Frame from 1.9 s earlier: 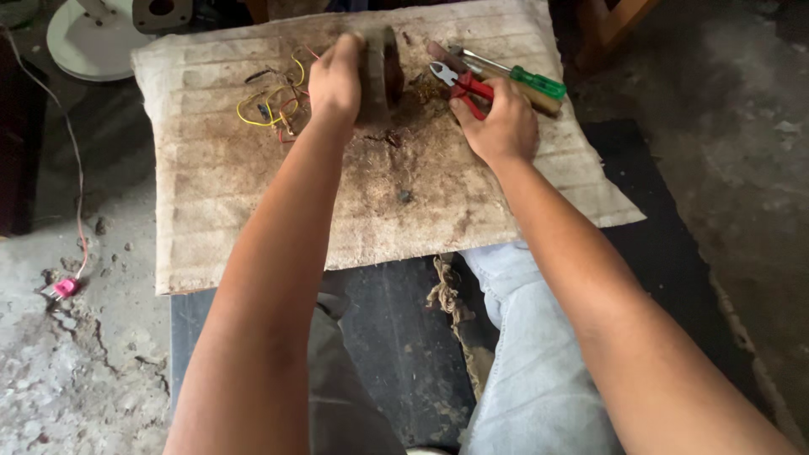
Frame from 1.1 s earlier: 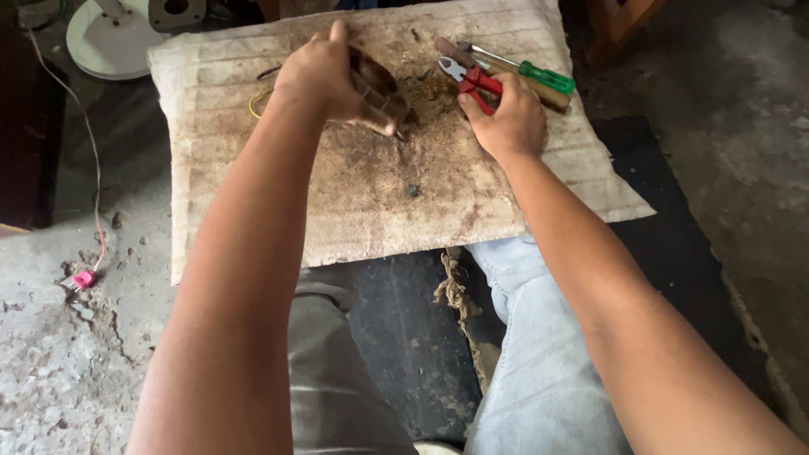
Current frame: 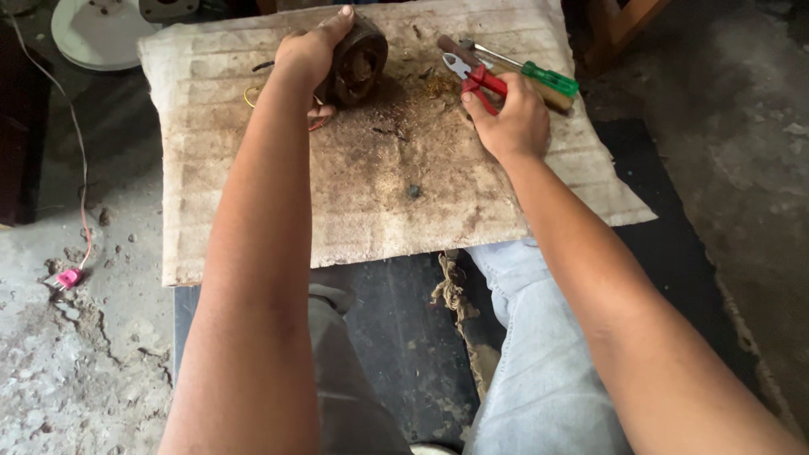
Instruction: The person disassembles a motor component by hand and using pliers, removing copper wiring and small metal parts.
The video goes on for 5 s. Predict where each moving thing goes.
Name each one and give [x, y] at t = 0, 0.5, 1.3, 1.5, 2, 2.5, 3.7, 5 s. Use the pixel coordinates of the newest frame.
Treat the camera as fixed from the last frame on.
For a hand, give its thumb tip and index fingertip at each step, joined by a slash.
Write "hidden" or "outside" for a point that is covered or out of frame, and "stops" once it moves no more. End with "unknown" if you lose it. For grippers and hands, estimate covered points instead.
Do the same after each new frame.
round metal motor stator with copper windings: [356, 61] [369, 65] [399, 95] [399, 91] [408, 96] [423, 102] stops
red-handled cutting pliers: [477, 80] [476, 79] [459, 89] [468, 78] [478, 88] [473, 87] [472, 108] [474, 106]
left hand: [347, 10]/[318, 43] [380, 35]/[332, 53] [411, 138]/[364, 41] [403, 147]/[371, 47] [406, 154]/[397, 58] [406, 161]/[422, 65] [414, 153]/[421, 68] [410, 148]/[418, 60]
right hand: [463, 98]/[497, 87] [467, 98]/[498, 89] [462, 116]/[486, 84] [470, 101]/[487, 79] [523, 107]/[493, 85] [540, 97]/[495, 78] [516, 125]/[496, 106] [498, 131]/[502, 98]

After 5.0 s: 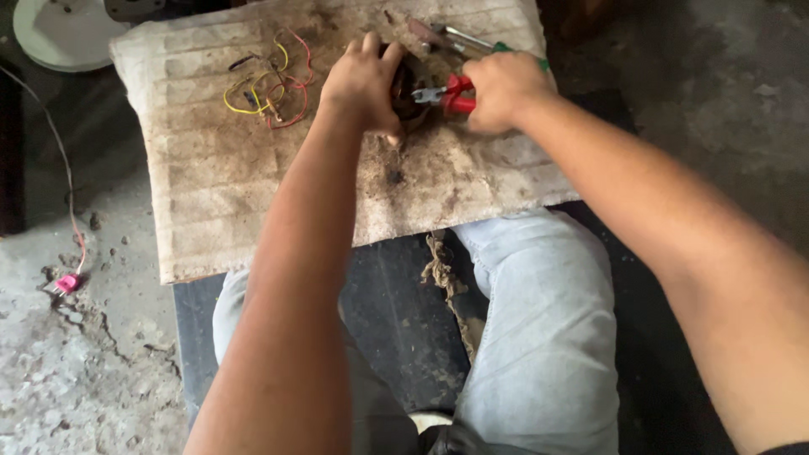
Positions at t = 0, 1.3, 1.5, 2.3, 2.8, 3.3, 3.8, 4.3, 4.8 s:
round metal motor stator with copper windings: [404, 91] [407, 99] [406, 96] [402, 93] [378, 77] [377, 70] [364, 72] [369, 72] [387, 79]
red-handled cutting pliers: [453, 95] [451, 92] [451, 89] [460, 74] [462, 73] [462, 76] [461, 76] [460, 75] [466, 65]
left hand: [393, 139]/[395, 52] [403, 146]/[390, 64] [400, 145]/[390, 62] [404, 144]/[383, 64] [382, 72]/[379, 60] [347, 27]/[357, 17] [343, 40]/[356, 14] [363, 76]/[357, 16] [384, 88]/[375, 27]
right hand: [477, 119]/[479, 86] [483, 106]/[471, 64] [484, 105]/[461, 51] [463, 105]/[489, 64] [460, 103]/[488, 66] [461, 104]/[487, 71] [461, 101]/[486, 71] [463, 103]/[489, 71] [463, 89]/[481, 77]

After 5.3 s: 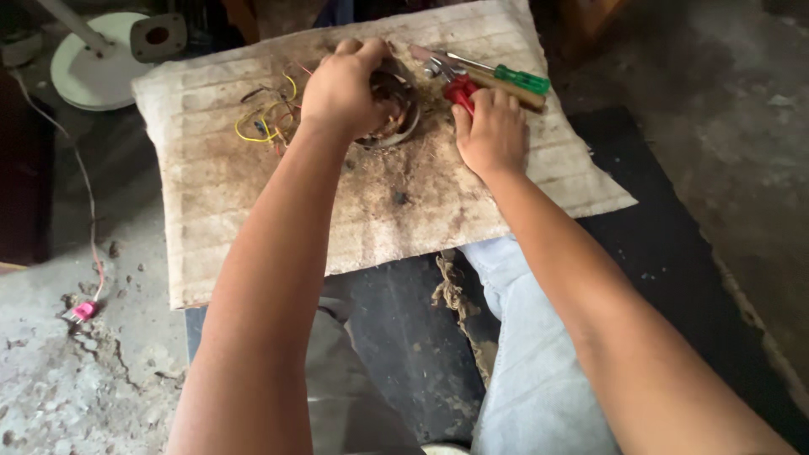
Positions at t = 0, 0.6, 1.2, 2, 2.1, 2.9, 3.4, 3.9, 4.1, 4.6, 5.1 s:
round metal motor stator with copper windings: [386, 106] [373, 119] [373, 94] [383, 117] stops
red-handled cutting pliers: [458, 86] [456, 89] [456, 85] [453, 93] [450, 93] [443, 91] [448, 94] [452, 114] [451, 103] [425, 92] [422, 91]
left hand: [385, 112]/[382, 59] [359, 110]/[400, 80] [390, 139]/[357, 57] [390, 154]/[358, 75] [399, 145]/[367, 55] [413, 159]/[343, 63] [408, 169]/[348, 66] stops
right hand: [455, 108]/[474, 104] [456, 108]/[475, 106] [455, 102]/[474, 101] [443, 114]/[471, 111] [444, 116]/[470, 113] [464, 130]/[456, 104] [447, 115]/[471, 87] [483, 124]/[483, 109] [482, 116]/[465, 113] [474, 113]/[462, 99] [465, 107]/[457, 92]

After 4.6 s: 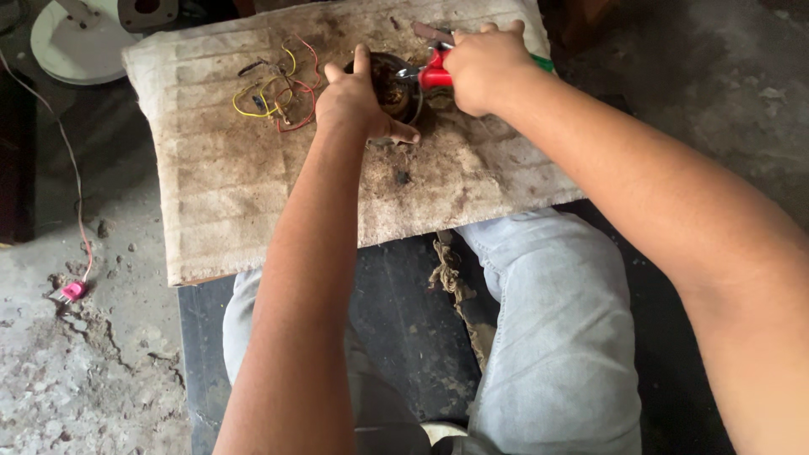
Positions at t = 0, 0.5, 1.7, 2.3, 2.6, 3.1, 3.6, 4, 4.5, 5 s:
right hand: [481, 95]/[468, 80] [472, 88]/[464, 73] [454, 109]/[471, 57] [471, 107]/[463, 64] [484, 92]/[479, 83] [477, 98]/[456, 74] [451, 98]/[452, 27] [448, 105]/[465, 51] [466, 92]/[465, 56] [468, 101]/[467, 59]

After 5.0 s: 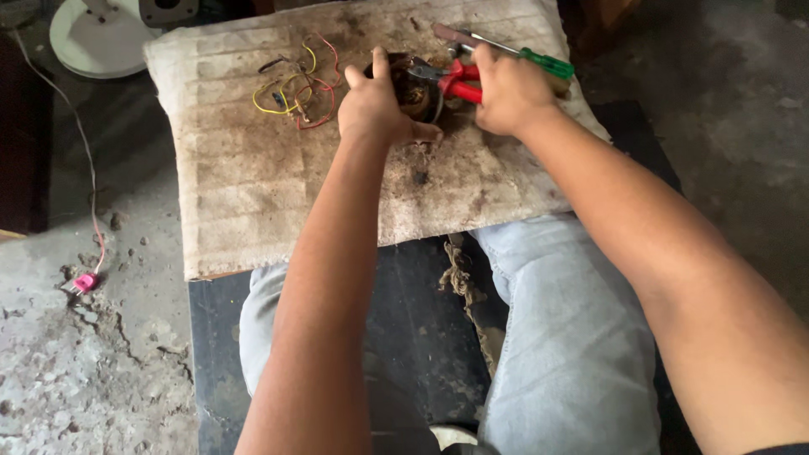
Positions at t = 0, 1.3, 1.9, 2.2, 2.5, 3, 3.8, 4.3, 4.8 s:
red-handled cutting pliers: [453, 81] [449, 69] [452, 72] [453, 75] [459, 87] [504, 59] [521, 54] [526, 53] [514, 50]
left hand: [435, 146]/[370, 44] [437, 146]/[373, 43] [438, 145]/[374, 44] [436, 147]/[373, 48] [438, 145]/[377, 45] [419, 92]/[383, 56] [373, 23]/[373, 18] [445, 28]/outside [428, 141]/[388, 44]
right hand: [488, 104]/[489, 62] [469, 99]/[486, 46] [474, 97]/[491, 52] [488, 91]/[490, 59] [479, 113]/[479, 74] [493, 93]/[503, 75] [503, 90]/[511, 79] [504, 89]/[511, 79] [504, 86]/[518, 58]

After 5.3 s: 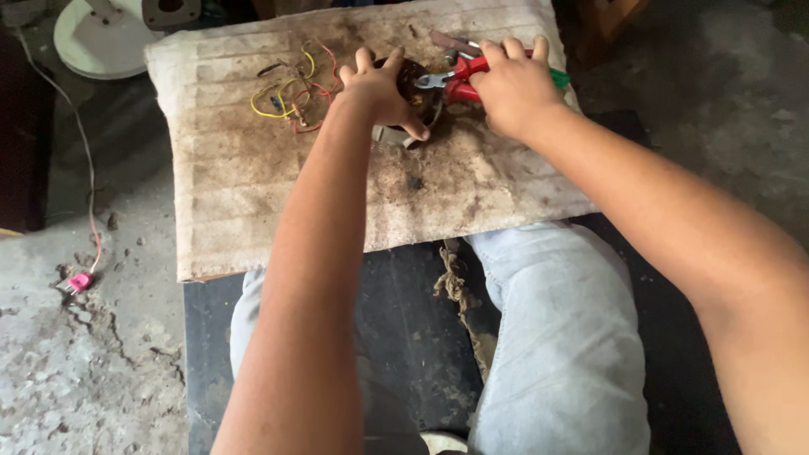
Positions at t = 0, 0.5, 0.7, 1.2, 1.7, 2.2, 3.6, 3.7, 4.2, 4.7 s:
red-handled cutting pliers: [459, 80] [448, 72] [446, 72] [450, 84] [452, 80] [462, 76] [491, 47] [480, 38] [460, 75] [455, 81]
left hand: [422, 146]/[401, 48] [416, 147]/[400, 45] [418, 147]/[396, 44] [420, 147]/[400, 48] [421, 145]/[401, 48] [421, 144]/[400, 44] [421, 144]/[369, 39] [422, 144]/[369, 52] stops
right hand: [498, 107]/[483, 92] [497, 100]/[465, 75] [485, 96]/[481, 78] [485, 111]/[471, 88] [491, 102]/[481, 49] [483, 107]/[482, 94] [528, 83]/[522, 60] [520, 80]/[501, 64] [508, 110]/[505, 81] [495, 109]/[500, 82]

